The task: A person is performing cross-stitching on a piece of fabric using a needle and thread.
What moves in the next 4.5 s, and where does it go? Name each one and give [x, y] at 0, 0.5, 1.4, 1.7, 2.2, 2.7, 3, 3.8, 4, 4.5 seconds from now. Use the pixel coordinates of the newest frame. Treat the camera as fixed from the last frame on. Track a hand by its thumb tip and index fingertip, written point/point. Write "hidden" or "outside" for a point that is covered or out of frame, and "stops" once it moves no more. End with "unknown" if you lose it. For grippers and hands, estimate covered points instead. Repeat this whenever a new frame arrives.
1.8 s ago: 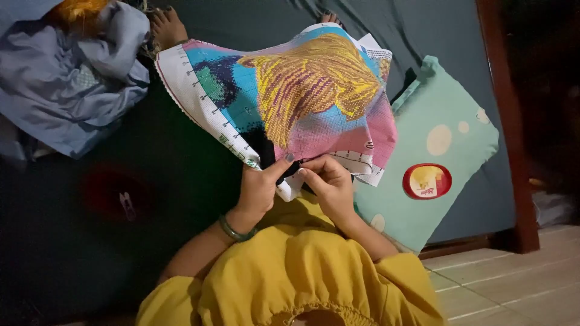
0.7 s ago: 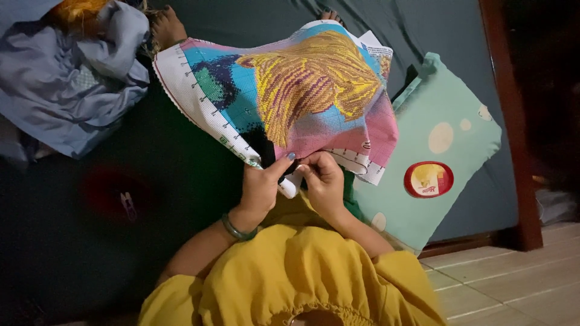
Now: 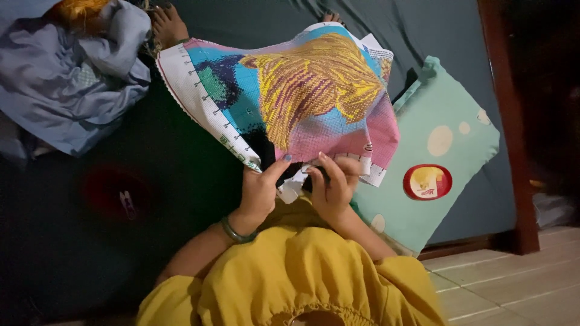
needle with black thread: [303, 163] [301, 152] [295, 153] [293, 153] [327, 140] [510, 190] [439, 161] [297, 177] [298, 181] [307, 171]
left hand: [289, 154]/[271, 135] [291, 162]/[276, 140] [287, 151]/[275, 133] [287, 158]/[280, 140] [279, 166]/[273, 154] [280, 157]/[267, 159] [283, 159]/[273, 149] [299, 178]/[287, 156] [300, 169]/[288, 148] [304, 159]/[293, 142]
right hand: [311, 165]/[322, 153] [306, 145]/[306, 144] [351, 229]/[331, 220] [304, 156]/[299, 146] [350, 150]/[347, 158] outside/[558, 218] [473, 167]/[470, 164] [283, 189]/[285, 190] [298, 194]/[297, 181] [313, 174]/[311, 170]

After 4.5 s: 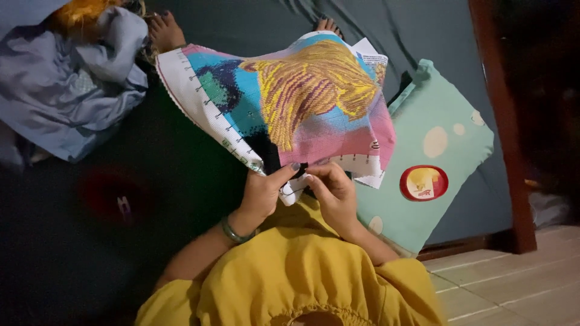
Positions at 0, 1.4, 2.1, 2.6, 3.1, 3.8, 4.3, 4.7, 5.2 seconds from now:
needle with black thread: [304, 172] [302, 168] [301, 165] [394, 179] [430, 171] [292, 179] [311, 174] [300, 171] [300, 170]
left hand: [301, 161]/[290, 144] [304, 155]/[287, 136] [298, 163]/[283, 142] [283, 158]/[279, 152] [279, 155]/[280, 153] [296, 172]/[280, 147] [295, 165]/[282, 144] [290, 169]/[280, 153] [294, 168]/[282, 151]
right hand: [310, 176]/[308, 171] [302, 169]/[303, 170] [304, 164]/[311, 161] [448, 203]/[446, 186] [473, 197]/[467, 200] [294, 184]/[293, 181] [320, 178]/[317, 176] [302, 174]/[304, 167] [302, 174]/[303, 167]

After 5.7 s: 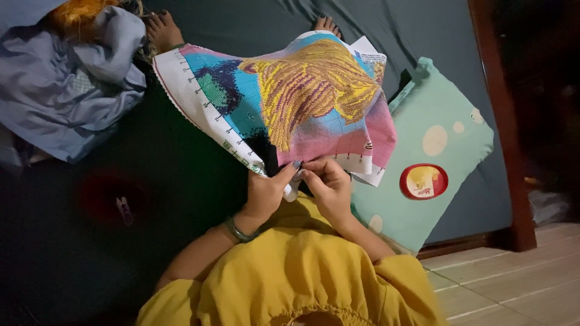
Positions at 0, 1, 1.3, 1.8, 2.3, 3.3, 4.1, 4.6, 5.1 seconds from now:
needle with black thread: [301, 168] [299, 165] [293, 155] [413, 177] [372, 175] [306, 172] stops
left hand: [297, 167]/[280, 144] [296, 157]/[272, 132] [292, 160]/[276, 139] [283, 153]/[282, 144] [284, 156]/[280, 143] [294, 171]/[281, 152] [301, 167]/[280, 139] stops
right hand: [303, 171]/[304, 164] [302, 167]/[307, 165] [301, 163]/[301, 157] [466, 180]/[471, 189] [484, 201]/[490, 191] [315, 175]/[312, 173] [304, 177]/[306, 170] [303, 175]/[305, 168] [302, 169]/[303, 166]

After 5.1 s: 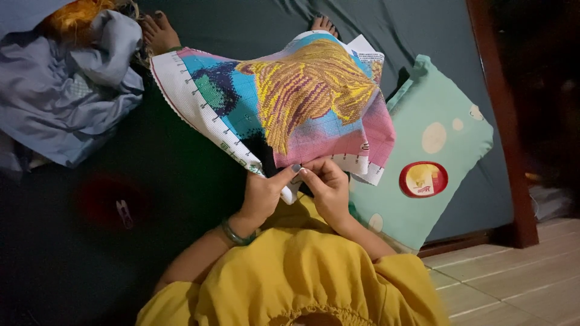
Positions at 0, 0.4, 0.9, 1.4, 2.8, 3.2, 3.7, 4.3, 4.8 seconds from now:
colorful cross-stitch fabric: [287, 106] [287, 105] [286, 105] [287, 106] [281, 108] [276, 105] [275, 102] [270, 97] [274, 94]
needle with black thread: [301, 168] [299, 168] [298, 167] [315, 163] [343, 115] [337, 103] [332, 89] [335, 94] [415, 136]
left hand: [296, 168]/[278, 143] [297, 156]/[277, 134] [297, 165]/[279, 146] [288, 169]/[284, 159] [254, 162]/[250, 151] [247, 162]/[242, 154] [221, 155]/[214, 159] [300, 145]/[296, 105] [306, 146]/[299, 98]
right hand: [300, 169]/[301, 165] [300, 171]/[302, 168] [301, 168]/[306, 165] [327, 162]/[322, 166] [326, 140]/[345, 117] [332, 116]/[333, 103] [328, 106]/[332, 90] [328, 112]/[345, 88] [464, 122]/[458, 123]

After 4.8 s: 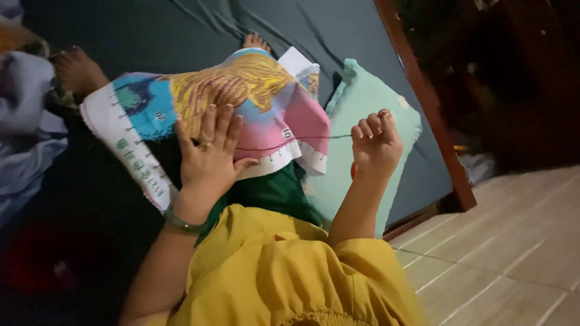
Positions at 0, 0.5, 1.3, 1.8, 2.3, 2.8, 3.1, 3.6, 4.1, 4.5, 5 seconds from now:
colorful cross-stitch fabric: [214, 116] [206, 117] [220, 116] [217, 123] [220, 123] [224, 124] stops
needle with black thread: [353, 135] [386, 136] [266, 152] [262, 139] [267, 148] [251, 180] [254, 176] stops
left hand: [256, 161]/[240, 116] [254, 162]/[238, 117] [188, 164]/[130, 153] [178, 176]/[147, 163] [233, 175]/[223, 178] [244, 176]/[232, 160] [248, 176]/[239, 164] [244, 181]/[239, 166] [243, 183]/[240, 170] [248, 177]/[239, 159] [248, 169]/[237, 161]
right hand: [389, 116]/[385, 118] [425, 127]/[425, 125] [276, 172]/[274, 152] [259, 166]/[264, 136] [264, 174]/[270, 145] [257, 185]/[254, 181] [260, 180]/[257, 175] [258, 179]/[256, 174] [259, 178]/[256, 172] stops

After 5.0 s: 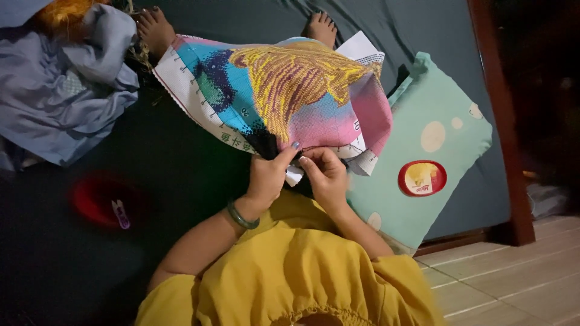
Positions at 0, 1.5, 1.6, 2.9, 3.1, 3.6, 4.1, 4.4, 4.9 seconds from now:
needle with black thread: [301, 156] [326, 155] [358, 176] [303, 161] stops
right hand: [303, 158]/[304, 155] [337, 160]/[334, 162] [394, 163]/[395, 164] [305, 167]/[305, 162] [306, 166]/[305, 161] [306, 165]/[305, 159] [304, 163]/[307, 161] [306, 161]/[309, 163] [306, 159]/[317, 158]

